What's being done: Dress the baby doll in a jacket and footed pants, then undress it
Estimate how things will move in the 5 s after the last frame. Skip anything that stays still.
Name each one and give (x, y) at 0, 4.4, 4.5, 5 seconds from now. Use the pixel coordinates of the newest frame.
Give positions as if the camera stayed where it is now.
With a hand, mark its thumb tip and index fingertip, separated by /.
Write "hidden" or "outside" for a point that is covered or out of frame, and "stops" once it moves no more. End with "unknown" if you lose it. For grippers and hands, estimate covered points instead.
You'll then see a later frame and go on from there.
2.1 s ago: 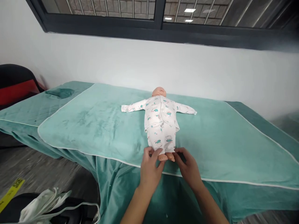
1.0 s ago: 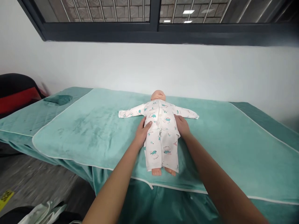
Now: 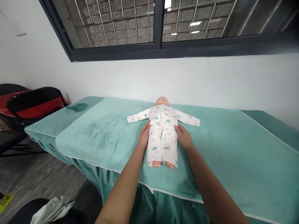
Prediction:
white baby jacket with teal print: (163, 116) (162, 119) (162, 119) (162, 123)
white baby pants with teal print: (162, 147) (163, 154) stops
cream baby garment with olive print: (51, 210) hidden (221, 140) (221, 140)
left hand: (152, 125)/(151, 121) (155, 108)/(158, 106) (157, 105)/(160, 102) (157, 106)/(161, 104)

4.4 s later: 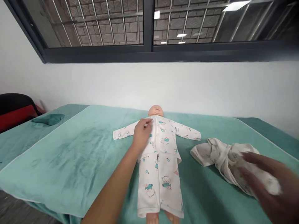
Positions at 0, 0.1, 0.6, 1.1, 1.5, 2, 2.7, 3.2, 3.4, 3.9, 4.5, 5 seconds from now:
left hand: (149, 124)/(152, 121) (152, 119)/(155, 115) (151, 119)/(156, 116) (151, 119)/(157, 117) (151, 120)/(157, 117) (151, 119)/(157, 117) (152, 119)/(157, 116) (159, 124)/(160, 124) (159, 123)/(158, 125) (158, 123)/(159, 124) (157, 123)/(159, 124) (159, 130)/(158, 130)

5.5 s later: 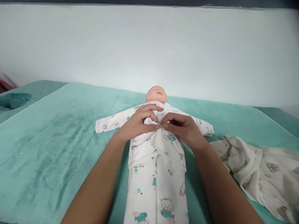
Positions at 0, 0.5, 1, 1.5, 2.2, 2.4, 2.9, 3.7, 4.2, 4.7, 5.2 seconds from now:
baby doll: (156, 137) (156, 137) (156, 137) (156, 137) (156, 137) (156, 137) (156, 137) (159, 132) (162, 133) (156, 135) (157, 132)
white baby jacket with teal print: (157, 137) (155, 138) (166, 139) (184, 131) (185, 130) (186, 131) (184, 132) (121, 134) (121, 138) (120, 136) (126, 134)
cream baby garment with olive print: (258, 171) (258, 171) (258, 171) (258, 171) (258, 171) (268, 184) (291, 193) (264, 180) stops
left hand: (159, 127)/(155, 127) (159, 123)/(154, 126) (141, 103)/(137, 111) (112, 113)/(114, 106) (122, 112)/(127, 109) (123, 112)/(127, 109) (122, 111)/(127, 109) (120, 110)/(124, 108) (121, 117)/(125, 114) (115, 118)/(121, 114) (119, 113)/(122, 103)
right hand: (162, 125)/(163, 127) (161, 129)/(159, 132) (169, 116)/(183, 129) (200, 118)/(200, 123) (199, 130)/(195, 116) (204, 135)/(206, 125) (224, 156)/(211, 139) (132, 115)/(130, 111) (137, 109)/(138, 106) (141, 108)/(138, 105) (181, 118)/(175, 110)

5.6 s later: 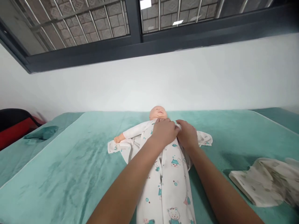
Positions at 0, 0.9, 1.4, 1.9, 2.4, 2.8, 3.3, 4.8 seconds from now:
baby doll: (161, 146) (155, 146) (147, 143) (148, 146) stops
white baby jacket with teal print: (188, 149) (183, 149) (178, 149) (180, 157) stops
white baby pants with teal print: (166, 180) (166, 180) (166, 180) (151, 177) (152, 188) (152, 192) (155, 193) (157, 181)
left hand: (178, 127)/(175, 130) (168, 133)/(168, 127) (162, 125)/(159, 123) (140, 131)/(139, 127) (136, 136)/(135, 139) (130, 136)/(128, 147) (139, 158)/(137, 147) (141, 159)/(136, 156)
right hand: (179, 128)/(176, 122) (184, 130)/(180, 123) (188, 128)/(189, 121) (159, 130)/(158, 126) (154, 135)/(156, 131) (159, 135)/(164, 139) (163, 158)/(165, 145) (162, 159)/(165, 156)

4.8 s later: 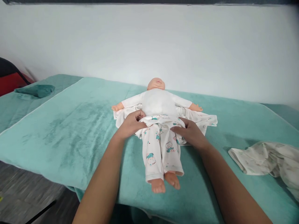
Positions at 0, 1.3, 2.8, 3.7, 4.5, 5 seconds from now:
baby doll: (158, 111) (158, 111) (158, 111) (158, 111) (158, 118) (140, 107)
white baby pants with teal print: (161, 146) (166, 175) hidden outside (108, 156) (108, 156)
left hand: (149, 125)/(144, 122) (162, 207)/(157, 167) unknown
right hand: (170, 128)/(172, 127) (180, 199)/(183, 174) unknown

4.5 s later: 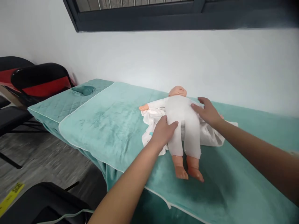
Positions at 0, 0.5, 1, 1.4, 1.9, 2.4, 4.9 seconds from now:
baby doll: (182, 115) (169, 105) (131, 103) (133, 100) stops
white baby jacket with teal print: (208, 133) (208, 133) (208, 133) (208, 133) (190, 129) (189, 127) hidden
white baby pants with teal print: (150, 134) (150, 134) (150, 134) (150, 134) (179, 143) (212, 154) hidden
left hand: (177, 122)/(171, 118) (164, 104)/(162, 102) (124, 102)/(125, 103) (132, 124)/(140, 116) (169, 133)/(172, 128) (197, 143)/(186, 120) unknown
right hand: (192, 105)/(197, 99) (164, 88)/(163, 95) (140, 88)/(141, 88) (171, 108)/(175, 110) (188, 141)/(184, 140) (204, 146)/(189, 134) outside

